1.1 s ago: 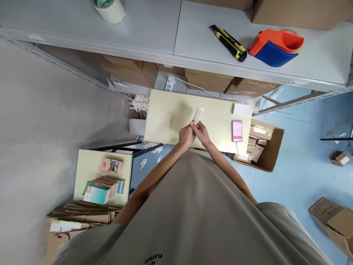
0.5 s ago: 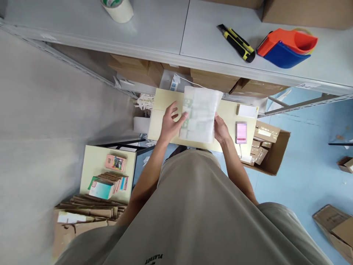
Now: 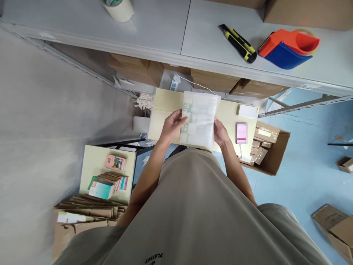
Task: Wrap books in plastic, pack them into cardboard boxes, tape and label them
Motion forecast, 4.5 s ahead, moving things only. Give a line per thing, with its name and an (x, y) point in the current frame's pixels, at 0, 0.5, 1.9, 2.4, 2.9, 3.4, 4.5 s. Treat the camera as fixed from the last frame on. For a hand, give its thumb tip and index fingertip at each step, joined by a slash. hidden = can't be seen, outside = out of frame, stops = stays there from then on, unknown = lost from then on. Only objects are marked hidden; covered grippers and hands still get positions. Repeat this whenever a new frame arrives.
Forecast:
plastic-wrapped book bundle: (199, 119) (193, 116) (164, 106) stops
flattened cardboard box with white label: (83, 232) (83, 232) (83, 232) (83, 232) (83, 232) (83, 232) outside
left hand: (189, 118)/(186, 110) (197, 130)/(194, 120) (159, 111)/(160, 109) (146, 129)/(150, 128) (134, 183)/(139, 173) (99, 232)/(106, 219) outside
right hand: (213, 115)/(205, 119) (195, 121)/(192, 128) (165, 110)/(171, 110) (158, 123)/(166, 129) (139, 170)/(151, 168) (102, 232)/(119, 218) outside/(88, 243)

